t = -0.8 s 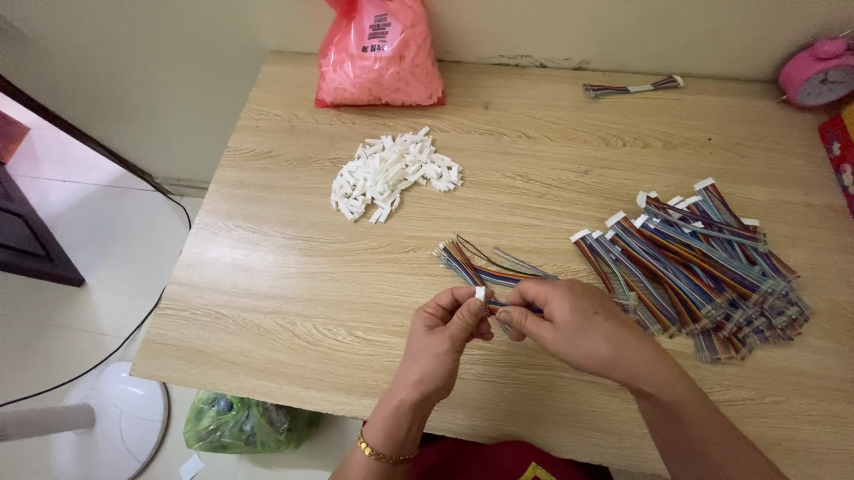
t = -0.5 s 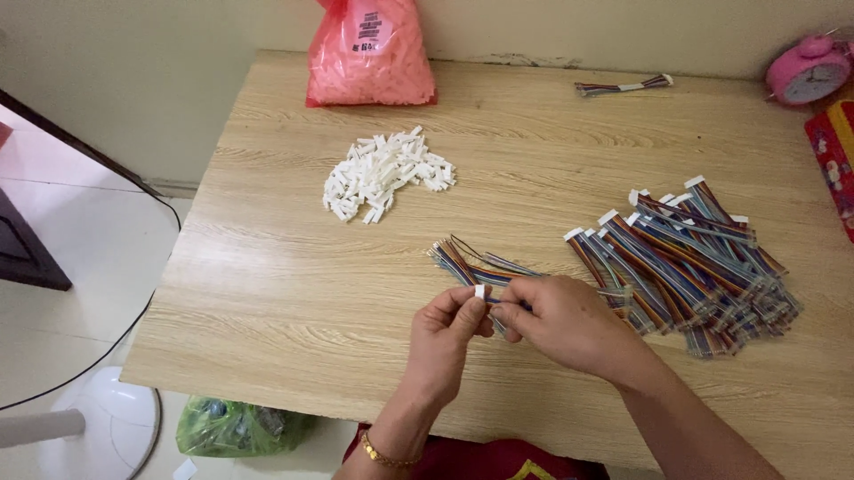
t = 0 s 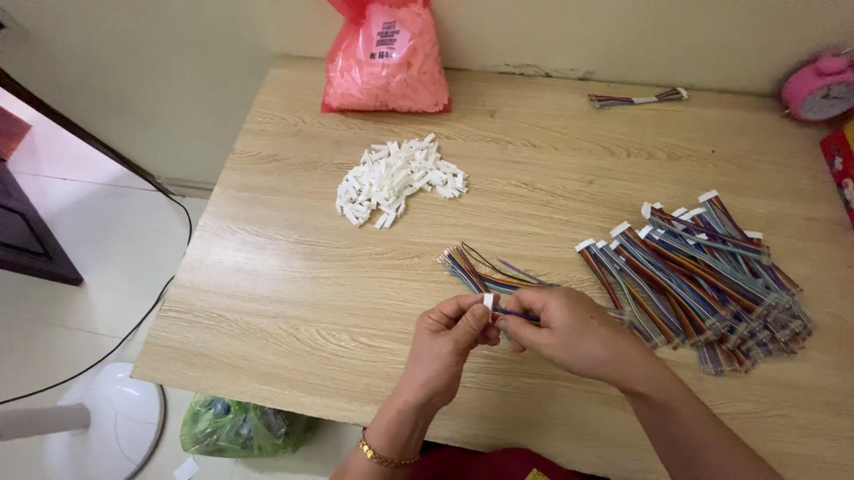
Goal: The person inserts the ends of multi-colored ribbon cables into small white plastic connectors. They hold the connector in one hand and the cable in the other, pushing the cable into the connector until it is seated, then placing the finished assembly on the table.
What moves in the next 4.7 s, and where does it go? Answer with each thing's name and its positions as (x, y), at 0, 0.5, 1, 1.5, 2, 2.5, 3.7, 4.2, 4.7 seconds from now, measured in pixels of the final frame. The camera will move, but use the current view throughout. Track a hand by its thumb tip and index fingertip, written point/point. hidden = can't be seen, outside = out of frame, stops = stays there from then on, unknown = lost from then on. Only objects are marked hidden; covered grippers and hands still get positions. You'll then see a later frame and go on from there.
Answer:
small white plastic connector: (488, 301) (482, 298) (483, 292) (472, 293) (460, 289) (443, 279) (448, 254) (455, 250) (460, 264)
multi-colored ribbon cable: (518, 315) (509, 313) (511, 304) (507, 303) (497, 304) (514, 295) (519, 289) (519, 282) (505, 299)
left hand: (483, 308)/(497, 301) (477, 306)/(488, 301) (483, 301)/(497, 299) (474, 302)/(484, 297) (468, 295)/(473, 296) (451, 285)/(455, 277) (504, 275)/(511, 288) (464, 267)/(473, 268) (491, 281)/(496, 281)
right hand: (500, 325)/(508, 334) (502, 314)/(505, 326) (494, 304)/(500, 307) (492, 313)/(498, 313) (514, 313)/(503, 284) (574, 291)/(566, 300) (569, 294)/(558, 303) (569, 284)/(563, 291) (506, 284)/(502, 285)

